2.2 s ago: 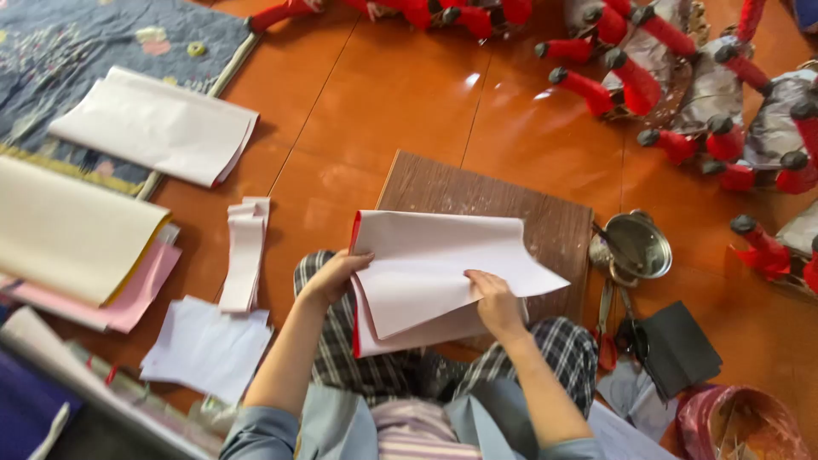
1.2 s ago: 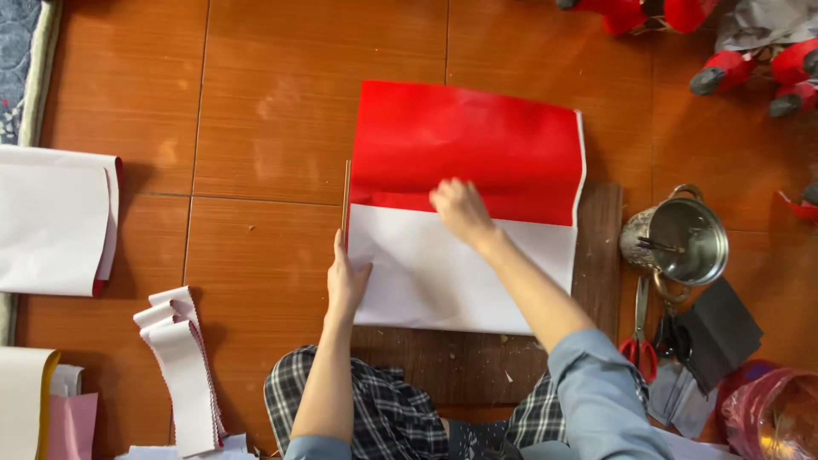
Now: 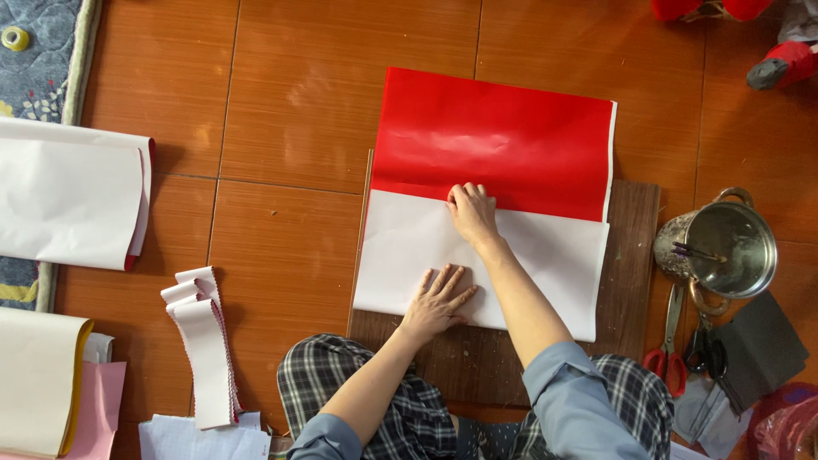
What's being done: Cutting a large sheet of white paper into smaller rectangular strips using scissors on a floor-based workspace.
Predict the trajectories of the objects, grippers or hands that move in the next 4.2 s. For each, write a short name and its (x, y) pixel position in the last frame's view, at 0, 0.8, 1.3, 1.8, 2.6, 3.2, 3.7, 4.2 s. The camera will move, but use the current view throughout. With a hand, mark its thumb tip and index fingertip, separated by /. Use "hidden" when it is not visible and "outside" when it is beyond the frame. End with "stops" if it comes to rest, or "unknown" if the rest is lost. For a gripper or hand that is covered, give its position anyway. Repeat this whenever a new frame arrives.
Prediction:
large folded white and red paper sheet: (486, 210) (488, 206) (475, 200) (477, 206) (469, 214) (480, 229) (472, 268) (486, 272)
left hand: (468, 324)/(477, 285) (463, 318)/(473, 281) (455, 312)/(457, 277) (428, 285)/(420, 254) (408, 284)/(398, 250) (408, 280)/(396, 248) (413, 283)/(400, 262) (344, 285)/(360, 282)
right hand: (446, 203)/(452, 200) (443, 201)/(450, 198) (440, 259)/(449, 240) (556, 293)/(570, 284) (595, 147)/(612, 149) (648, 225)/(658, 212) (582, 335)/(576, 322) (580, 330)/(585, 326)

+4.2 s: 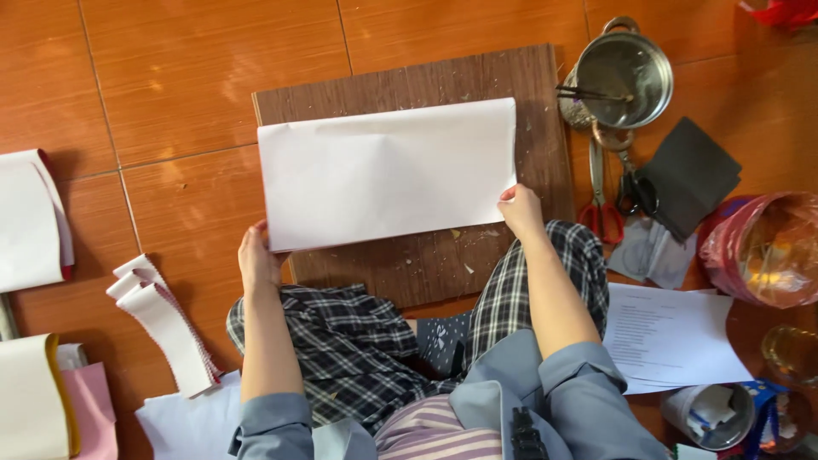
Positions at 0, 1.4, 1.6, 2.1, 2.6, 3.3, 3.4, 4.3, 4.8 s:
left hand: (251, 226)/(269, 219) (319, 211)/(307, 181) (367, 161)/(349, 129) (361, 155)/(346, 124) (356, 154)/(331, 123) (307, 144)/(266, 128) (303, 144)/(263, 131) (369, 233)/(352, 191) (367, 235)/(349, 195)
right hand: (500, 203)/(504, 198) (500, 211)/(505, 207) (500, 212)/(507, 207) (469, 181)/(464, 175) (380, 141)/(384, 106) (464, 124)/(489, 90) (462, 120)/(489, 87) (401, 257)/(398, 246) (414, 241)/(415, 239)

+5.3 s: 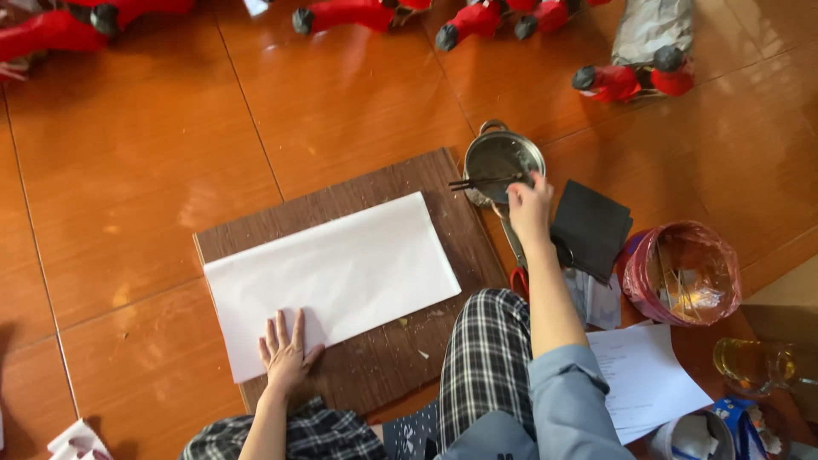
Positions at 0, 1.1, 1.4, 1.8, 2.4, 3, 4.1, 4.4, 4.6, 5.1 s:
large folded white and red paper sheet: (332, 284) (334, 303) (334, 307) (332, 307) (342, 309) (359, 308) (359, 290) (360, 288) (365, 293) (370, 292)
black-handled pinking scissors: (548, 256) (548, 256) (548, 256) (548, 256) (548, 256) (549, 247) (470, 370) (434, 382) (406, 425) (378, 420)
left hand: (323, 345)/(300, 310) (255, 378)/(234, 381) (256, 378)/(239, 382) (254, 376)/(252, 366) (280, 386)/(273, 363) (268, 378)/(272, 370) (270, 369)/(257, 353) (273, 364)/(268, 351) (272, 372)/(271, 360) (274, 370)/(276, 375)
right hand: (514, 188)/(512, 185) (417, 321)/(423, 309) (418, 325)/(424, 306) (418, 328)/(423, 307) (433, 331)/(433, 322) (550, 261)/(549, 254) (475, 396)/(469, 356) (453, 413)/(440, 378) (429, 457)/(414, 416) (373, 444)/(372, 403)

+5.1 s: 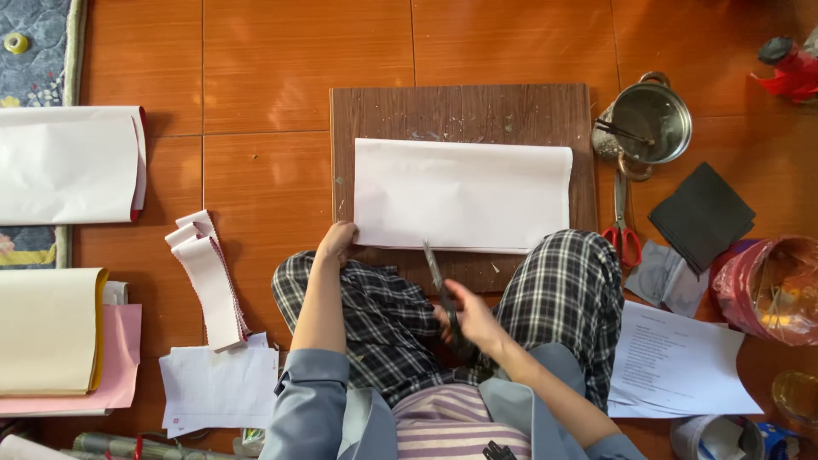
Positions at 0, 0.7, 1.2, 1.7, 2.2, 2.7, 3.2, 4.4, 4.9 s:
large folded white and red paper sheet: (461, 195) (442, 161) (443, 162) (445, 171) (446, 172) (445, 170) (446, 172) (451, 177) (451, 177)
black-handled pinking scissors: (445, 296) (377, 240) (377, 240) (377, 228) (379, 213) (379, 199) (383, 190) (381, 178) (426, 293)
folded white paper strip: hidden hidden hidden hidden hidden hidden hidden (341, 173) (242, 183)
left hand: (355, 230)/(353, 237) (371, 217)/(359, 200) (372, 217)/(361, 197) (369, 207)/(354, 182) (371, 206)/(359, 185) (369, 203)/(361, 183) (369, 204)/(362, 184) (354, 209)/(337, 181) (263, 207)/(226, 184)
right hand: (436, 311)/(441, 283) (373, 249)/(370, 264) (364, 255)/(367, 261) (370, 237)/(369, 255) (373, 219)/(370, 234) (370, 207)/(377, 206) (370, 199)/(389, 184) (371, 191)/(389, 166) (431, 303)/(430, 284)

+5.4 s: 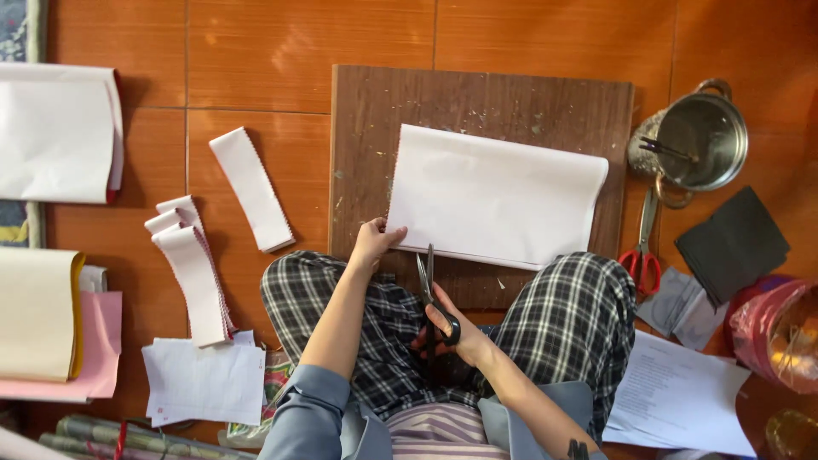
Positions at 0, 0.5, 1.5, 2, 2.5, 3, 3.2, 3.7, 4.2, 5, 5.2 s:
large folded white and red paper sheet: (495, 197) (499, 198) (498, 203) (498, 202) (497, 198) (500, 199) (511, 202) (499, 216) (499, 216) (492, 220) (497, 223)
black-handled pinking scissors: (431, 299) (418, 279) (427, 238) (434, 214) (428, 215) (434, 198) (440, 180) (443, 227) (457, 327) (452, 339) (443, 316)
folded white paper strip: hidden hidden hidden hidden hidden hidden (417, 194) (265, 184) (244, 211) stops
left hand: (405, 228)/(400, 225) (414, 243)/(405, 222) (411, 225)/(404, 205) (414, 223)/(408, 204) (410, 230)/(406, 207) (414, 229)/(407, 204) (417, 232)/(412, 207) (285, 224)/(248, 199) (343, 223)/(324, 216) (422, 251)/(419, 235) (431, 258)/(423, 236)
right hand: (431, 306)/(434, 284) (409, 285)/(418, 263) (416, 251)/(422, 232) (429, 226)/(434, 205) (411, 229)/(434, 200) (414, 207)/(441, 181) (418, 187)/(438, 163) (432, 243)/(442, 203) (449, 346)/(459, 305) (451, 351)/(451, 312) (440, 325)/(442, 295)

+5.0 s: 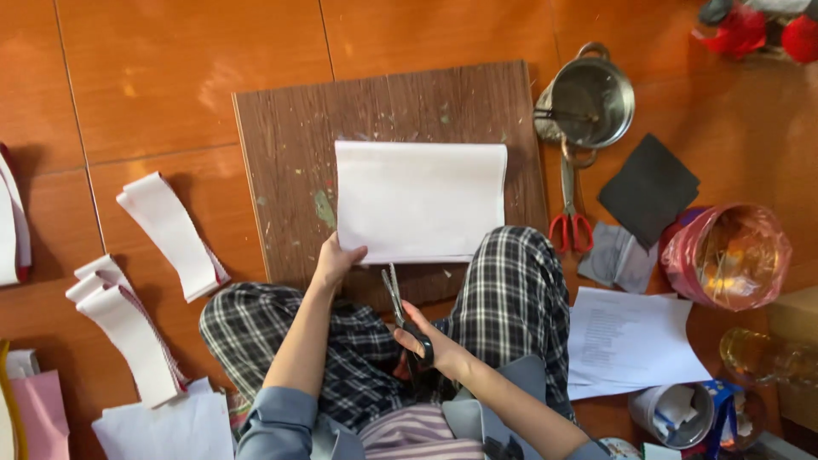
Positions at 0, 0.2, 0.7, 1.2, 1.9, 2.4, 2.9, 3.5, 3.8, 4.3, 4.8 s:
large folded white and red paper sheet: (421, 202) (425, 204) (426, 205) (428, 207) (425, 209) (429, 211) (444, 215) (453, 213) (453, 213) (440, 224) (432, 227)
black-handled pinking scissors: (403, 321) (393, 303) (386, 294) (385, 269) (379, 228) (382, 221) (387, 209) (383, 213) (416, 296) (417, 308) (404, 311)
folded white paper strip: hidden hidden hidden hidden hidden hidden (355, 210) (242, 198) (167, 262) (151, 284) (151, 284)
left hand: (366, 248)/(361, 233) (373, 251)/(363, 232) (376, 254)/(366, 234) (366, 233)/(357, 229) (363, 242)/(353, 219) (365, 244)/(353, 221) (371, 246)/(357, 221) (270, 236)/(238, 214) (203, 280)/(162, 267) (369, 271)/(363, 263) (390, 275)/(383, 259)
right hand: (400, 330)/(401, 298) (387, 310)/(392, 284) (370, 307)/(384, 274) (367, 283)/(384, 254) (367, 242)/(380, 219) (368, 235)/(386, 204) (370, 218)/(390, 191) (378, 228)/(386, 197) (406, 313)/(410, 270) (409, 319)/(418, 279) (395, 333)/(403, 287)

